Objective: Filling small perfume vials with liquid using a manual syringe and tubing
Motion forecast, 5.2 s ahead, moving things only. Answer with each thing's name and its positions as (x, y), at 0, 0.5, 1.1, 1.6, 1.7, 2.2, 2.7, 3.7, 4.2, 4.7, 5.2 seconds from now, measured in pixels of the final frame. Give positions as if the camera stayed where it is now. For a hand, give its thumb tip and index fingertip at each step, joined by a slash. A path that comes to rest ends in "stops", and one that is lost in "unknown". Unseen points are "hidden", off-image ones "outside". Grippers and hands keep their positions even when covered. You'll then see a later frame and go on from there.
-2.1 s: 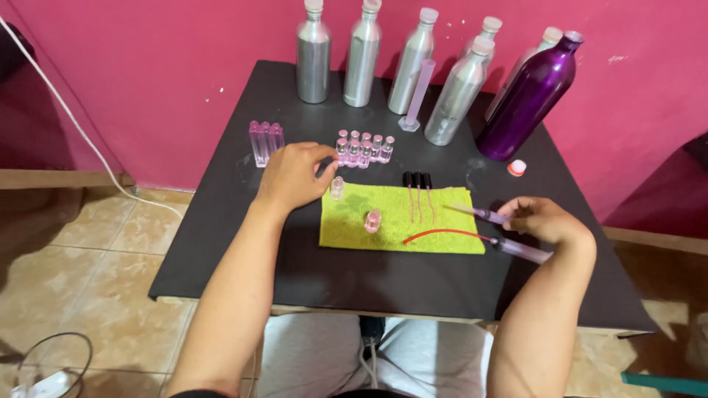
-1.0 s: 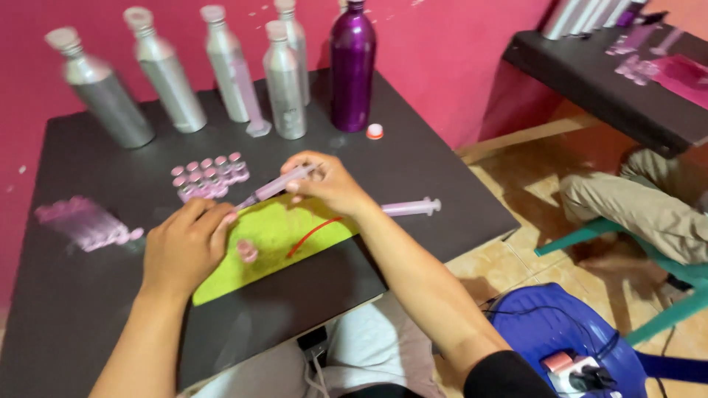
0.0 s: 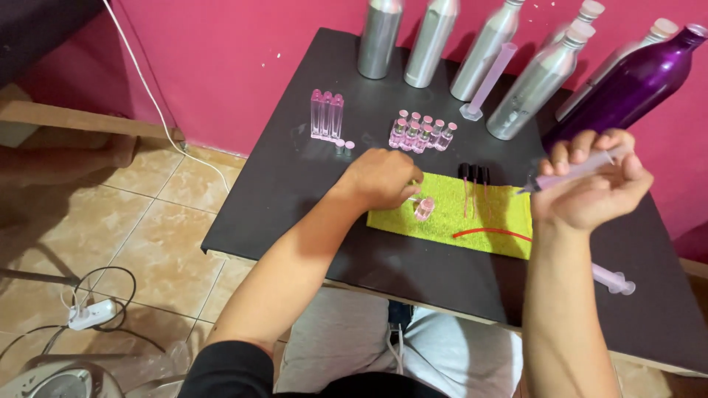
plastic syringe with needle: (575, 170) (492, 153) (492, 160) (466, 159) (466, 160) (464, 163) (464, 163) (468, 159) (461, 159) (469, 152) (463, 152)
small pink glass vial: (424, 208) (426, 206) (425, 206) (429, 208) (429, 207) (429, 210) (431, 210) (429, 206) (427, 206) (424, 185) (424, 202)
left hand: (413, 187)/(413, 185) (419, 213)/(421, 199) (421, 216)/(420, 206) (428, 216)/(425, 205) (427, 217)/(424, 206) (425, 218)/(425, 209) (429, 218)/(421, 207) (435, 213)/(427, 205) (426, 218)/(424, 209) (422, 192)/(453, 174) (440, 165)/(457, 182)
right hand: (628, 157)/(598, 148) (528, 139)/(503, 132) (522, 149)/(495, 143) (483, 145)/(451, 151) (482, 144)/(450, 147) (479, 143)/(447, 159) (482, 141)/(447, 162) (491, 138)/(451, 158) (485, 135)/(445, 151) (505, 128)/(472, 126) (488, 128)/(460, 119)

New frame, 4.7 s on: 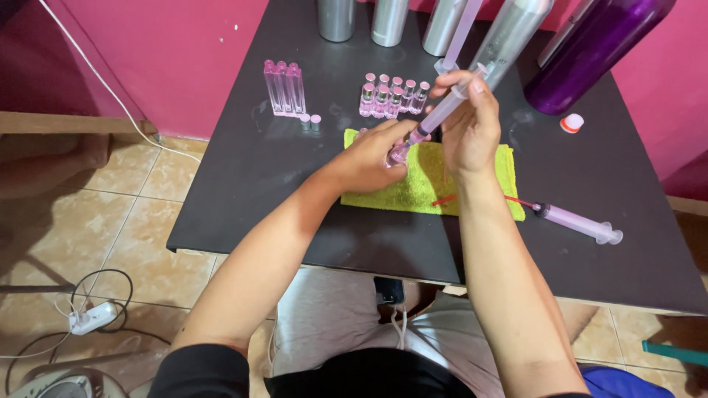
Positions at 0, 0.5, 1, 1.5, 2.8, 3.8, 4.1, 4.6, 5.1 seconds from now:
plastic syringe with needle: (439, 114) (433, 114) (435, 121) (437, 121) (445, 136) (447, 139) (447, 139) (451, 137) (452, 138)
small pink glass vial: (397, 155) (398, 174) (402, 178) (407, 180) (410, 186) stops
left hand: (396, 163)/(426, 139) (410, 132)/(433, 147) (415, 142)/(434, 142) (417, 140)/(429, 161) (425, 149)/(441, 172) (426, 153)/(435, 177) stops
right hand: (476, 82)/(440, 84) (457, 84)/(428, 77) (459, 75)/(433, 84) (460, 75)/(432, 86) (475, 89)/(446, 93) (482, 92)/(450, 109) (484, 93)/(452, 111) (493, 91)/(457, 110) (495, 88)/(458, 109)

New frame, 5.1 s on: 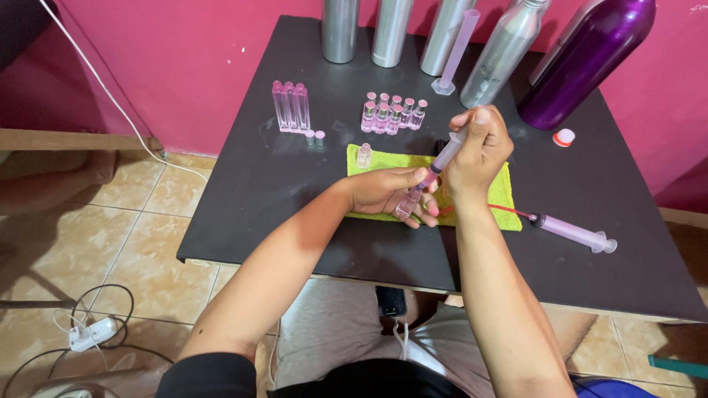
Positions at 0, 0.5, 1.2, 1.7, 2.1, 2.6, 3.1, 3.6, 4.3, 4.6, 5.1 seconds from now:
right hand: (484, 108)/(452, 127) (488, 107)/(455, 124) (487, 101)/(456, 118) (490, 100)/(459, 116) (493, 101)/(460, 115) (497, 102)/(462, 114) (497, 104)/(459, 110) (498, 103)/(459, 106) (504, 101)/(463, 105) (503, 103)/(463, 107) (497, 97)/(479, 93)

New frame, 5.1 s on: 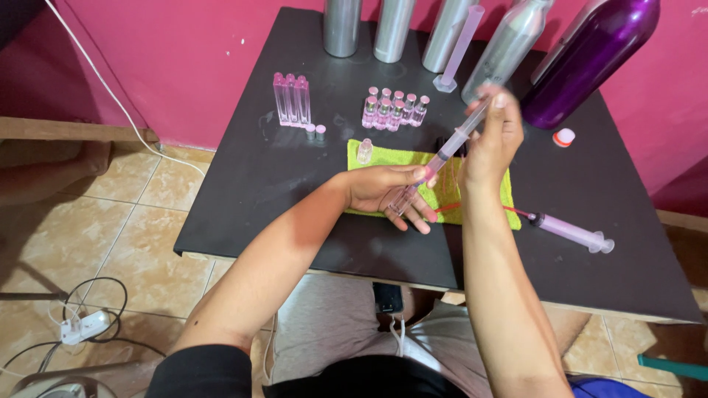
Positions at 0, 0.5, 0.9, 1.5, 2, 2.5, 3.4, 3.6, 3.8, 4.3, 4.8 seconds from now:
plastic syringe with needle: (455, 142) (457, 145) (458, 144) (456, 147) (457, 147) (460, 149) (459, 131) (463, 135) (466, 137) (473, 140) (467, 144)
small pink glass vial: (402, 201) (402, 205) (402, 204) (401, 208) (402, 206) (405, 207) (407, 189) (409, 190) (410, 189) (421, 189) (416, 190)
left hand: (426, 167)/(431, 186) (427, 174)/(434, 187) (426, 172)/(435, 186) (425, 173)/(432, 190) (425, 175)/(431, 192) (432, 176)/(434, 195) (419, 163)/(436, 164) (420, 162)/(438, 170) (425, 175)/(441, 171) (419, 195)/(456, 152) (417, 202)/(438, 164)
right hand: (503, 94)/(484, 90) (515, 189)/(527, 197) (502, 202)/(522, 204) (509, 201)/(544, 186) (476, 118)/(462, 116) (499, 111)/(473, 116) (505, 83)/(465, 134) (512, 86)/(472, 135) (509, 93)/(474, 139) (515, 97)/(487, 140) (502, 106)/(478, 146)

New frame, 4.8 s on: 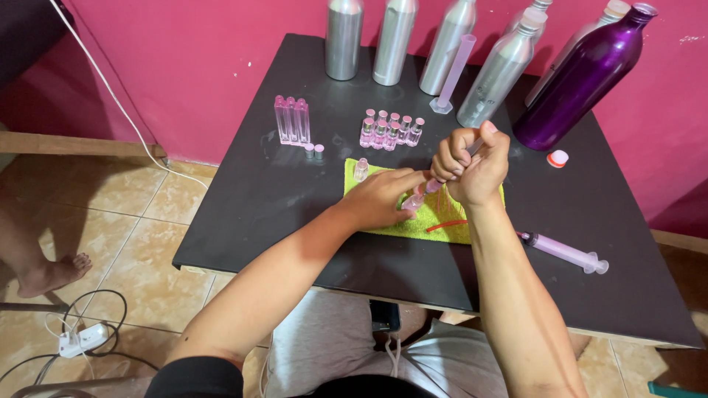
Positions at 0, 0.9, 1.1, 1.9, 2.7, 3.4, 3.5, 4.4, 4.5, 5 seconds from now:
left hand: (412, 215)/(432, 179) (413, 213)/(418, 197) (413, 214)/(417, 198) stops
right hand: (492, 124)/(470, 162) (488, 129)/(471, 163) (486, 131)/(473, 164) (481, 132)/(470, 165) (475, 134)/(454, 159) (475, 137)/(439, 145) (474, 136)/(434, 135) (473, 137)/(433, 116) (474, 139)/(434, 114) (472, 140)/(438, 108)

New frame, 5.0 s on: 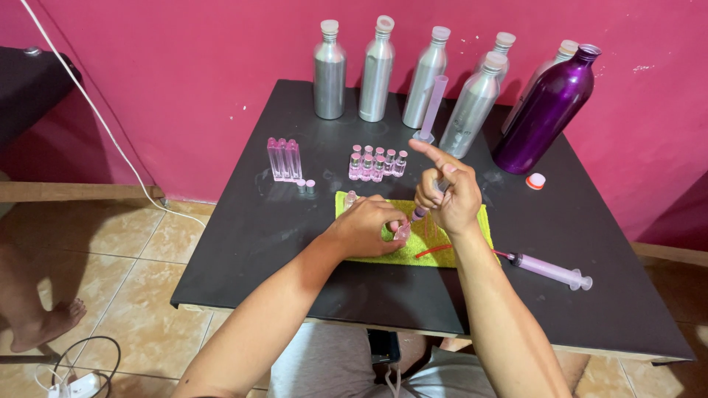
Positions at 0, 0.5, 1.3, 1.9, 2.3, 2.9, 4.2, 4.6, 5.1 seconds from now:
plastic syringe with needle: (436, 191) (435, 191) (436, 191) (436, 191) (435, 192) (435, 192) (409, 197) (412, 197) (417, 192)
right hand: (446, 169)/(415, 142) (447, 170)/(416, 141) (444, 173)/(422, 133) (444, 175)/(423, 130) (443, 175)/(423, 132) (443, 177)/(423, 131) (423, 188)/(411, 165) (422, 179)/(404, 189) (425, 171)/(411, 180)

